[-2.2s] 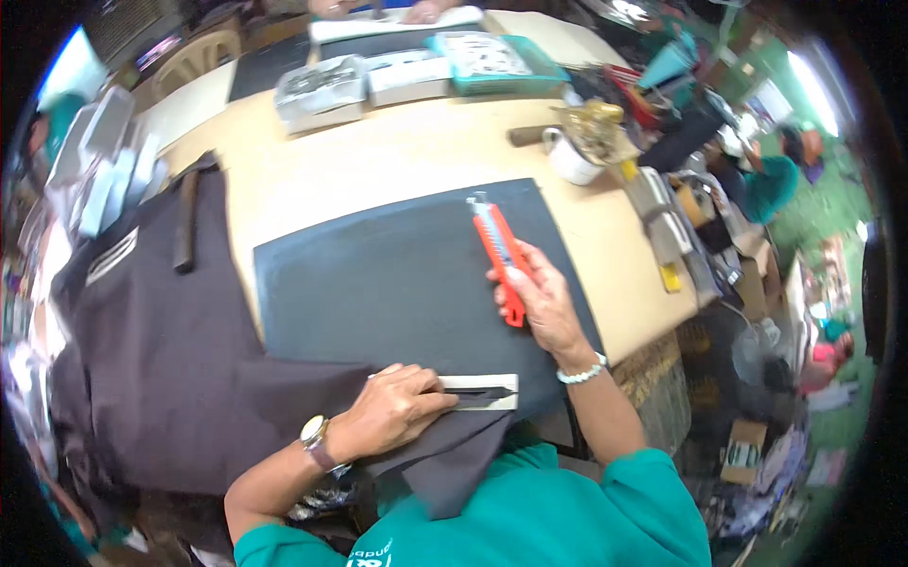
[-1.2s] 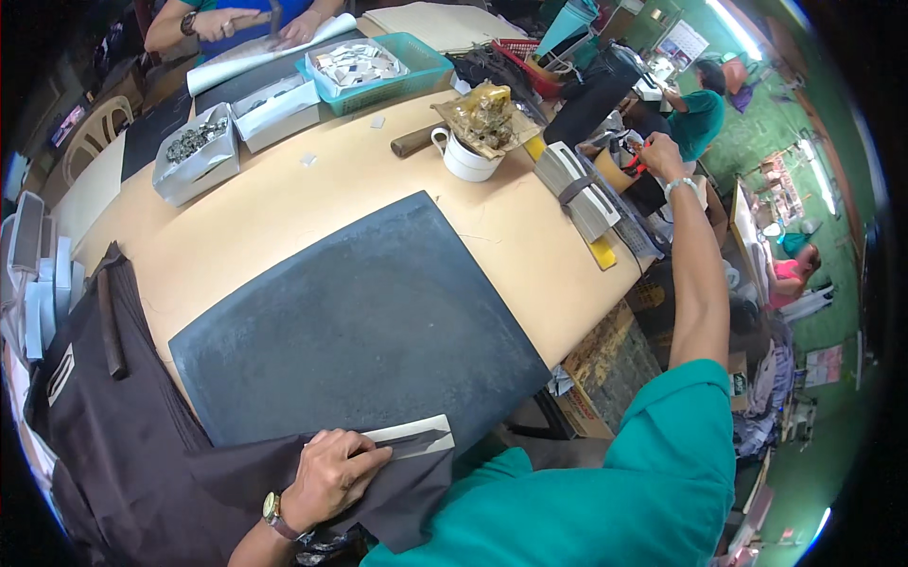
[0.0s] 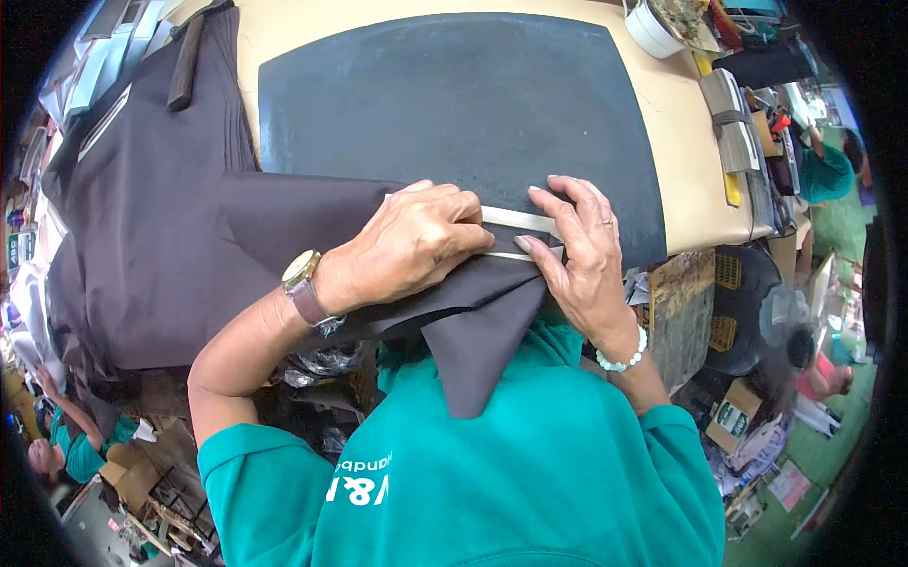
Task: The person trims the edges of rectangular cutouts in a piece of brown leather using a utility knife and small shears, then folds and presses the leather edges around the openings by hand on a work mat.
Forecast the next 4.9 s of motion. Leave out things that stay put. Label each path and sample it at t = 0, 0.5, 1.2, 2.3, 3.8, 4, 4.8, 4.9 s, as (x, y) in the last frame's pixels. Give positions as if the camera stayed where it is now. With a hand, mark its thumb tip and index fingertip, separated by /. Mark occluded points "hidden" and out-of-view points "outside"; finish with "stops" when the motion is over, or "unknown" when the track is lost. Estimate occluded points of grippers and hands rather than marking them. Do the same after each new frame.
brown leather piece with rectangular cutout: (319, 227) (316, 232) (269, 242) (251, 255) (183, 104) (144, 90) (381, 148) (382, 138)
left hand: (465, 256)/(481, 243) (460, 255)/(467, 240) (394, 251)/(388, 241) (387, 296)/(368, 243) unknown
right hand: (531, 241)/(539, 196) (510, 235)/(525, 173) (507, 241)/(510, 169) (420, 258)/(409, 139) unknown

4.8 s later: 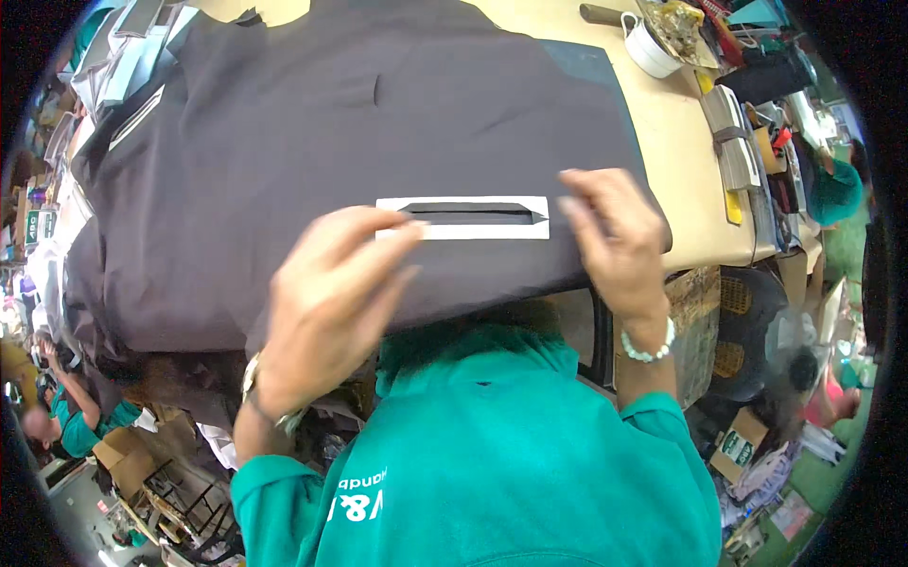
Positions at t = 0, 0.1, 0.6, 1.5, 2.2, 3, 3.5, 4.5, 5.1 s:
brown leather piece with rectangular cutout: (376, 163) (379, 154) (397, 152) (394, 154) (375, 169) (341, 182) (334, 186) (305, 189) (253, 206)
left hand: (384, 271)/(394, 231) (460, 251)/(471, 225) (493, 230)/(484, 221) (473, 247)/(485, 233) (429, 248)/(429, 234) (407, 249)/(399, 237) (383, 250)/(370, 228) (332, 210)/(305, 172) (127, 176)/(118, 157)
right hand: (576, 206)/(575, 181) (535, 227)/(535, 198) (524, 244)/(530, 217) (540, 236)/(545, 208) (476, 230)/(488, 169) (467, 235)/(468, 172) (433, 233)/(428, 177) (455, 176)/(453, 121) (424, 195)/(418, 137)

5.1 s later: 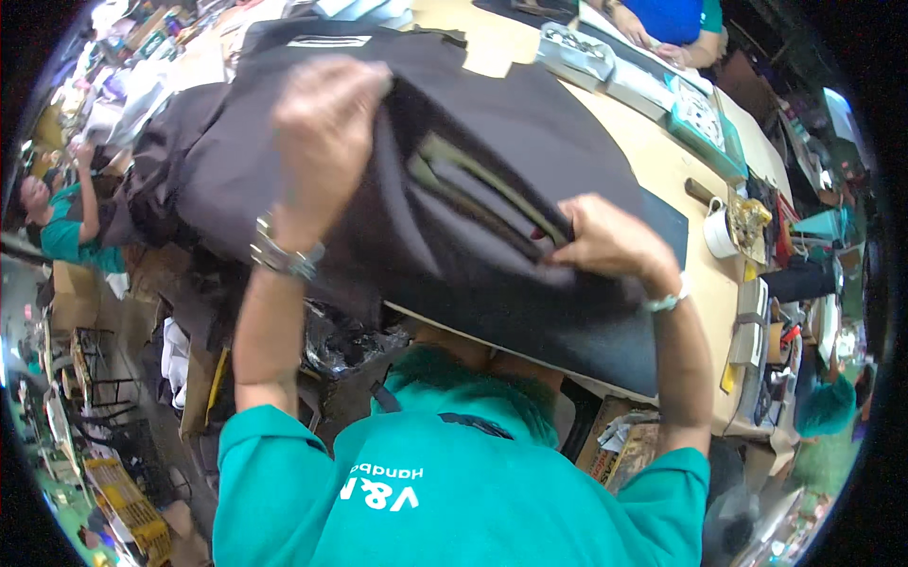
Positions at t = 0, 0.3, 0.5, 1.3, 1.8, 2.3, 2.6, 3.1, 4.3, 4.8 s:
brown leather piece with rectangular cutout: (426, 184) (232, 188) (319, 251) (270, 184) (328, 131) (331, 131) (340, 132) (333, 140) stops
hammer with dark handle: hidden hidden (412, 44) hidden hidden hidden (465, 52) (480, 55) (408, 84) (408, 84)
thin white thread scrap: hidden (626, 196) (626, 196) (626, 196) (626, 196) (626, 196) (626, 196) (626, 196) (626, 196) (651, 206)
left hand: (376, 85)/(380, 67) (65, 273)/(56, 270) (187, 360)/(185, 359) (158, 96)/(155, 95) (273, 39)/(246, 34) (374, 38)/(354, 9) (389, 51)/(377, 34) (397, 58)/(380, 33) (369, 51)/(361, 35) (398, 148)/(386, 97)
right hand: (540, 256)/(551, 217) (353, 206)/(341, 176) (342, 398)/(332, 385) (367, 91)/(383, 45) (438, 38)/(463, 19) (444, 45)/(459, 36) (455, 57)/(453, 60) (474, 38)/(497, 35) (628, 195)/(645, 188) (679, 185)/(666, 194)

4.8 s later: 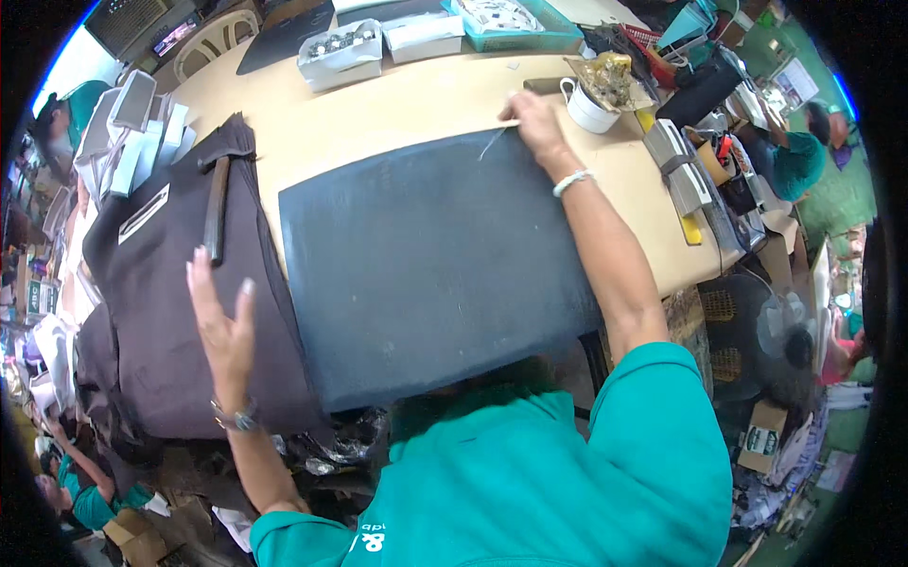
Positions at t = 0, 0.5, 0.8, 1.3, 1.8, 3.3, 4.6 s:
dark work mat: (433, 262) (433, 262) (439, 260) (446, 238) (463, 256) (390, 259) (390, 259)
left hand: (238, 286)/(196, 252) (341, 364)/(306, 339) (334, 345)/(296, 320) (400, 353)/(342, 320) (389, 351)/(344, 306) (329, 443)/(313, 443) (242, 458)/(251, 416)
right hand: (509, 96)/(503, 114) (643, 373)/(651, 365) (613, 287)/(621, 265) (602, 204)/(611, 181) (622, 260)/(642, 235) (381, 379)/(358, 332) (276, 443)/(238, 360)

